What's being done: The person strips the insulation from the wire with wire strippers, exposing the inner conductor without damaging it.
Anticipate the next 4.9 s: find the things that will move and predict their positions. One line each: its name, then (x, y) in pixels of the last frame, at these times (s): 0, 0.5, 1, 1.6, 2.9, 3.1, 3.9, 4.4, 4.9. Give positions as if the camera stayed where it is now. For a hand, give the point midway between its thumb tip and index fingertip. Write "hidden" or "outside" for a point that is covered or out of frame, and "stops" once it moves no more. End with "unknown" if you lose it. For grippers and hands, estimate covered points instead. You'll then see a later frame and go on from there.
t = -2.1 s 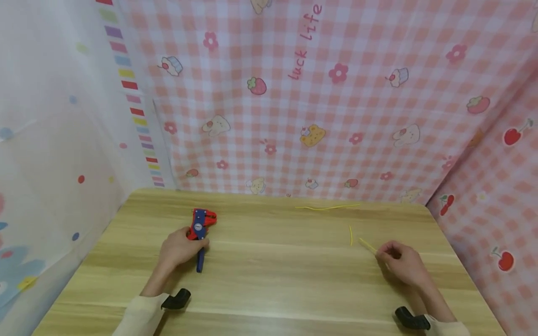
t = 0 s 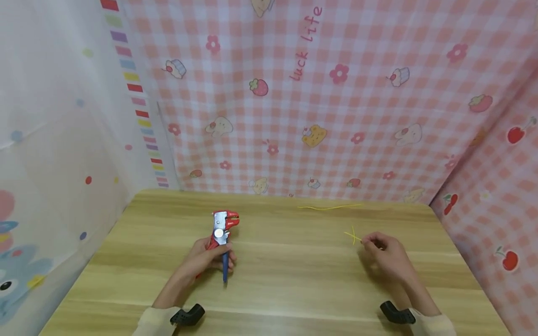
red and blue wire stripper: (219, 239) (228, 239) (236, 239) (242, 241) (253, 243) (255, 243) (262, 244) (262, 249) (266, 250)
short yellow wire: (358, 239) (349, 234) (339, 232) (331, 230) (316, 228) (315, 228) (313, 226) (309, 226) (300, 228)
left hand: (232, 242) (240, 240) (247, 240) (253, 241) (263, 241) (265, 241) (274, 244) (276, 250) (278, 251)
right hand: (357, 237) (350, 233) (339, 233) (330, 230) (316, 229) (315, 228) (314, 226) (311, 227) (307, 228)

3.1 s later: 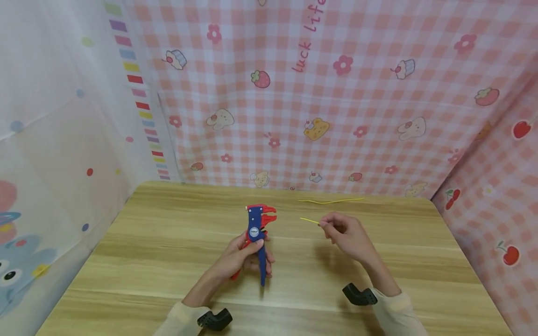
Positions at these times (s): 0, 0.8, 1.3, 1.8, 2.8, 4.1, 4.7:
red and blue wire stripper: (256, 237) (263, 237) (263, 242) (267, 244) (266, 246) stops
short yellow wire: (316, 222) (314, 220) (310, 220) (301, 222) (298, 225) (301, 227) (303, 228)
left hand: (266, 234) (275, 238) (277, 243) (279, 245) (280, 253) (278, 261) (280, 261)
right hand: (316, 222) (315, 220) (312, 221) (308, 223) (304, 225) stops

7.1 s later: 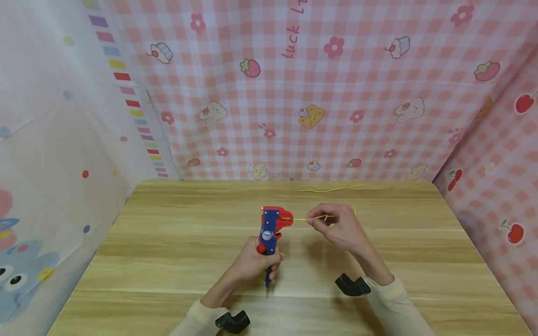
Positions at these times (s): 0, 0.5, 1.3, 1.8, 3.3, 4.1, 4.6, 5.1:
red and blue wire stripper: (267, 241) (267, 241) (262, 237) (258, 235) (251, 239) stops
short yellow wire: (304, 219) (305, 219) (303, 218) (310, 215) (318, 224) (332, 227) (336, 233) (336, 234)
left hand: (280, 253) (280, 253) (274, 249) (274, 244) (267, 244) stops
right hand: (304, 218) (304, 219) (304, 218) (306, 215) (314, 222) (329, 226) (332, 230) (333, 230)

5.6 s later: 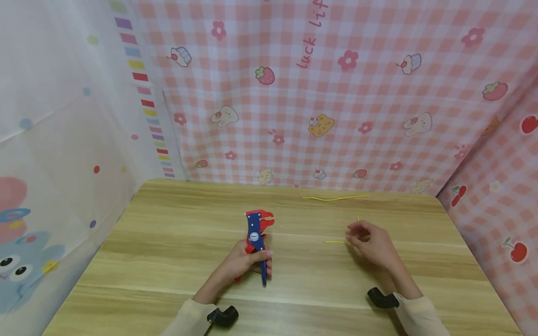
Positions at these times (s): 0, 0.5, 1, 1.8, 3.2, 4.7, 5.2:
short yellow wire: (359, 220) (359, 220) (360, 223) (353, 226) (342, 227) (323, 229) (320, 227)
right hand: (343, 230) (351, 221) (353, 224) (353, 227) (339, 222) (320, 232) (318, 228)

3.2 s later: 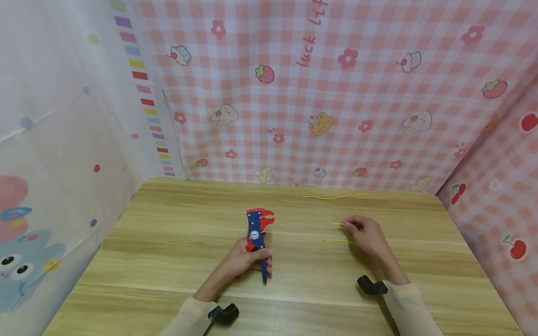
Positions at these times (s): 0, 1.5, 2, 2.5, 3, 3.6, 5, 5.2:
red and blue wire stripper: (255, 241) (255, 240) (256, 242) (260, 243) (264, 245) (267, 248) (274, 253) (274, 254)
short yellow wire: (342, 225) (323, 228) (320, 226) (317, 224) (315, 225) (310, 228) (303, 232) (303, 232)
left hand: (271, 247) (271, 247) (271, 248) (275, 248) (279, 252) (283, 255) (289, 262) (288, 263)
right hand: (339, 221) (321, 230) (318, 227) (316, 226) (314, 227) (309, 229) (305, 233) (305, 233)

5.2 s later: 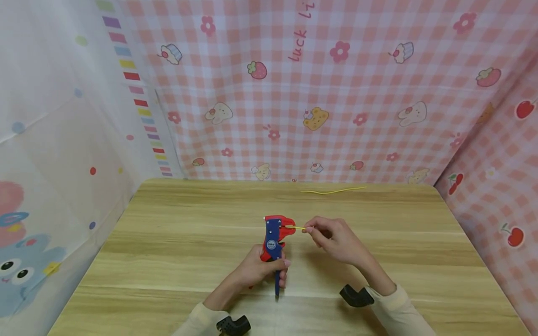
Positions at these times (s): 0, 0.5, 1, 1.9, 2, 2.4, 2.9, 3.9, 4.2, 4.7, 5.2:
red and blue wire stripper: (272, 250) (270, 250) (270, 251) (272, 252) (272, 252) (273, 252) (269, 249) (262, 243) stops
short yellow wire: (299, 228) (300, 228) (300, 229) (303, 230) (303, 230) (303, 230) (301, 229) (314, 223) (317, 222) (327, 221) (332, 224)
left hand: (286, 258) (283, 259) (282, 261) (284, 262) (284, 262) (285, 263) (281, 259) (276, 249) stops
right hand: (302, 228) (302, 229) (302, 229) (304, 230) (304, 230) (305, 230) (304, 228) (311, 222) (314, 220) (323, 219) (329, 222)

